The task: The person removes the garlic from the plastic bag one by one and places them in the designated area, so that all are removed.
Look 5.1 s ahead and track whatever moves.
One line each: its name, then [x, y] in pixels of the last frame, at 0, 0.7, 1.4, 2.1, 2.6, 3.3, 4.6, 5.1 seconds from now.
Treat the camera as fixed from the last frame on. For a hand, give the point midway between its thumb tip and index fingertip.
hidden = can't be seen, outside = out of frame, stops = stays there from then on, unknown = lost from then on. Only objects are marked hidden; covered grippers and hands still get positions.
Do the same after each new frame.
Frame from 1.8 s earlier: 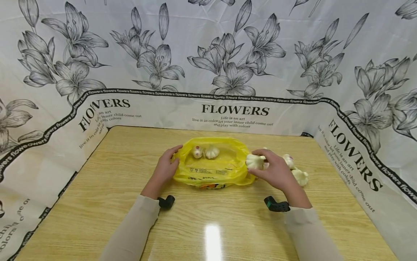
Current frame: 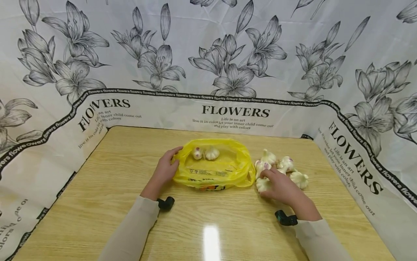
right hand: [266, 185] [267, 186] [265, 179] [256, 172] [247, 168] [233, 159] [220, 152] [218, 151]

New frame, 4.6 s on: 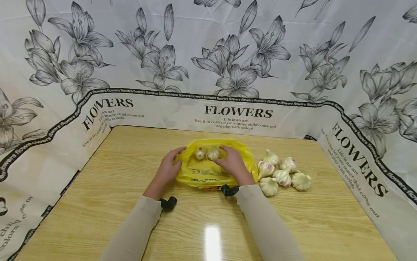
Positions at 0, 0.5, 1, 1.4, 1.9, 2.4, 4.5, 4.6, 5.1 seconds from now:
white garlic bulb: [213, 153] [213, 153] [213, 153] [211, 156] [210, 160] [213, 164] [217, 169] [218, 168] [226, 167]
right hand: [223, 152] [220, 151] [218, 152] [218, 155] [215, 159] [218, 164] [220, 168] [222, 167] [229, 165]

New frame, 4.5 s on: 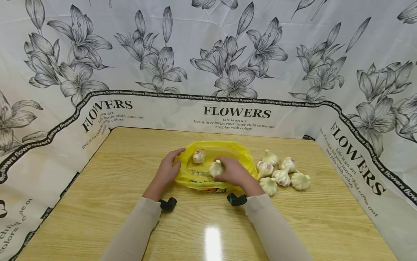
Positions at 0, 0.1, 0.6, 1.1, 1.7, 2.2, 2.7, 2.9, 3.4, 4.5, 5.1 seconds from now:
white garlic bulb: [216, 169] [217, 168] [225, 167] [236, 167] [255, 166] [271, 166] [283, 172] [288, 173] [291, 181] [288, 191] [286, 191]
right hand: [220, 168] [221, 168] [228, 165] [239, 165] [258, 165] [273, 164] [284, 169] [289, 171] [292, 178] [290, 189] [288, 190]

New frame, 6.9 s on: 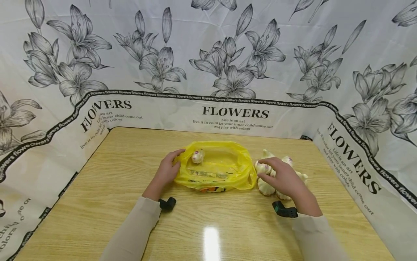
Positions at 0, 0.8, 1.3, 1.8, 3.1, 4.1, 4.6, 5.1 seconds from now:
right hand: [264, 168] [240, 163] [228, 161] [219, 161] [203, 158] [199, 156] [203, 162] [206, 163]

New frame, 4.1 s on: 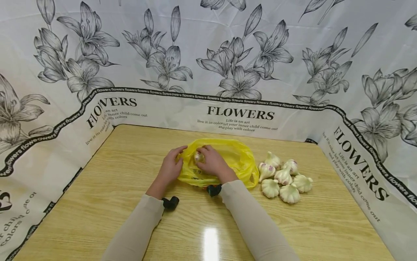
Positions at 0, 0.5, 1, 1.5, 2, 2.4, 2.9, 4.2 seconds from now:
purple-tinged garlic bulb: [199, 156] [202, 161] [205, 163] [209, 164] [215, 162] [222, 162] [237, 161] [280, 167]
right hand: [203, 156] [207, 162] [210, 163] [214, 165] [218, 164] [224, 162] [238, 161] [282, 166]

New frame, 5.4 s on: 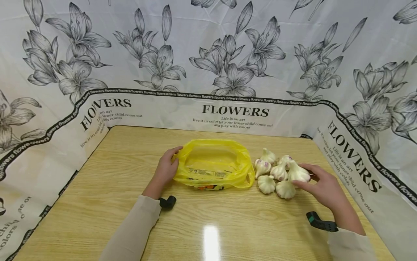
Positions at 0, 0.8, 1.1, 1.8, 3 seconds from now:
purple-tinged garlic bulb: [298, 174] [306, 182] [304, 187] [303, 191] [304, 192]
right hand: [302, 171] [308, 178] [307, 184] [306, 185] [310, 185]

